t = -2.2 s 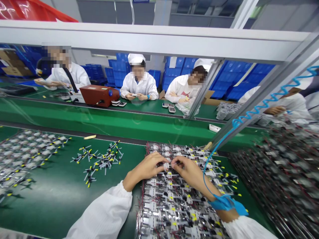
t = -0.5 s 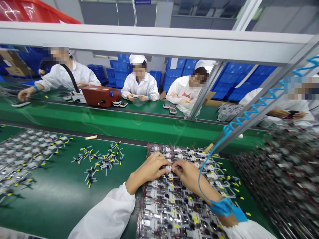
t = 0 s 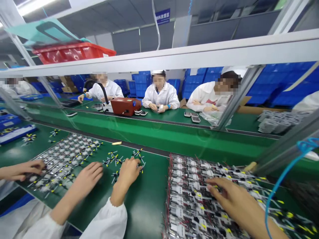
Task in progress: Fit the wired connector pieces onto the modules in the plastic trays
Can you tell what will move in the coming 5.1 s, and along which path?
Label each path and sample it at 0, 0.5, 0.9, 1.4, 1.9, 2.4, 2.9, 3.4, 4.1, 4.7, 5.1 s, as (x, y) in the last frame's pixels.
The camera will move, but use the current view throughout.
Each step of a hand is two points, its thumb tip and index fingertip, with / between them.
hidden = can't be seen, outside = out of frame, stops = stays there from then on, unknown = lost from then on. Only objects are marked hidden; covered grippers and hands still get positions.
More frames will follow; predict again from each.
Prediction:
black connector with grey tubes and yellow tip: hidden hidden (182, 169) (183, 172) (183, 174) (183, 176) (181, 178) (181, 179) (182, 179) (184, 176) hidden
right hand: (208, 184)/(204, 183) (210, 181)/(206, 180) (191, 182)/(184, 172) (212, 183)/(211, 176) (197, 177)/(196, 173) (190, 179)/(185, 178) (185, 178)/(183, 180) (186, 179)/(184, 182) (187, 181)/(185, 183) (189, 178)/(187, 178) (202, 180)/(200, 180)

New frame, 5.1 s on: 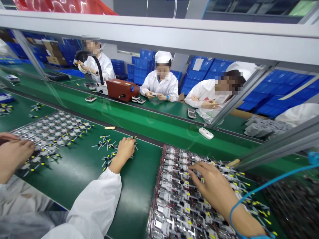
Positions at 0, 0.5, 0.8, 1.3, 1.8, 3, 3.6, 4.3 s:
black connector with grey tubes and yellow tip: hidden (170, 152) (194, 155) (194, 159) (192, 164) (186, 160) stops
left hand: (134, 144)/(137, 142) (170, 155)/(173, 150) (192, 165)/(204, 151) (187, 161)/(193, 161) (177, 162)/(187, 167) (186, 168)/(186, 163) stops
right hand: (191, 170)/(189, 170) (184, 161)/(182, 154) (194, 158)/(193, 155) (200, 161)/(195, 162) (197, 167)/(192, 165) (190, 161)/(186, 163) stops

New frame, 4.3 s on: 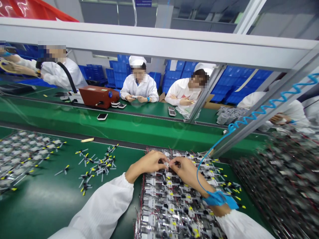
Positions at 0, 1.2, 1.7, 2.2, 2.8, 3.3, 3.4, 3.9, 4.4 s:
black connector with grey tubes and yellow tip: hidden hidden hidden hidden (158, 147) (173, 157) (173, 157) (172, 159) (172, 154)
left hand: (169, 169)/(170, 165) (118, 148)/(116, 147) (124, 157)/(126, 152) (124, 161)/(127, 160) (152, 149)/(153, 148) (175, 161)/(172, 155) (176, 160)/(173, 154) (161, 159)/(170, 161) (163, 160)/(168, 159)
right hand: (172, 164)/(169, 165) (176, 163)/(174, 163) (180, 163)/(177, 164) (181, 164)/(178, 164) (176, 163)/(170, 153) (174, 158)/(171, 157) (175, 157)/(173, 158) (181, 155)/(181, 157) (174, 154)/(172, 155)

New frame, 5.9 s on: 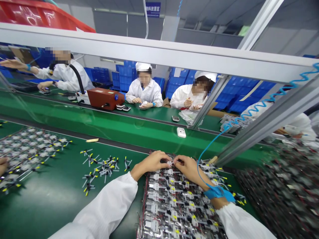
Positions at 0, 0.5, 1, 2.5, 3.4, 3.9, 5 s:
black connector with grey tubes and yellow tip: hidden hidden hidden (172, 147) (174, 156) (174, 156) (170, 156)
left hand: (171, 168)/(172, 162) (171, 167)/(172, 163) (171, 167)/(172, 164) (175, 141)/(167, 149) (163, 157)/(173, 160) unknown
right hand: (176, 163)/(173, 165) (176, 163)/(173, 165) (175, 163)/(172, 165) (173, 150)/(173, 147) (178, 158)/(176, 159) (179, 158)/(175, 157) (174, 157)/(172, 158)

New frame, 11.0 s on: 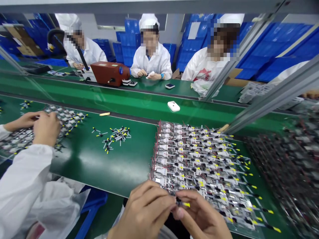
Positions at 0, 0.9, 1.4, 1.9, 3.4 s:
black connector with grey tubes and yellow tip: (179, 202) hidden hidden hidden (166, 132)
left hand: (171, 204)/(176, 205) (148, 174)/(161, 174) (159, 135)/(166, 136) (159, 134)/(169, 137) (166, 137)/(167, 133)

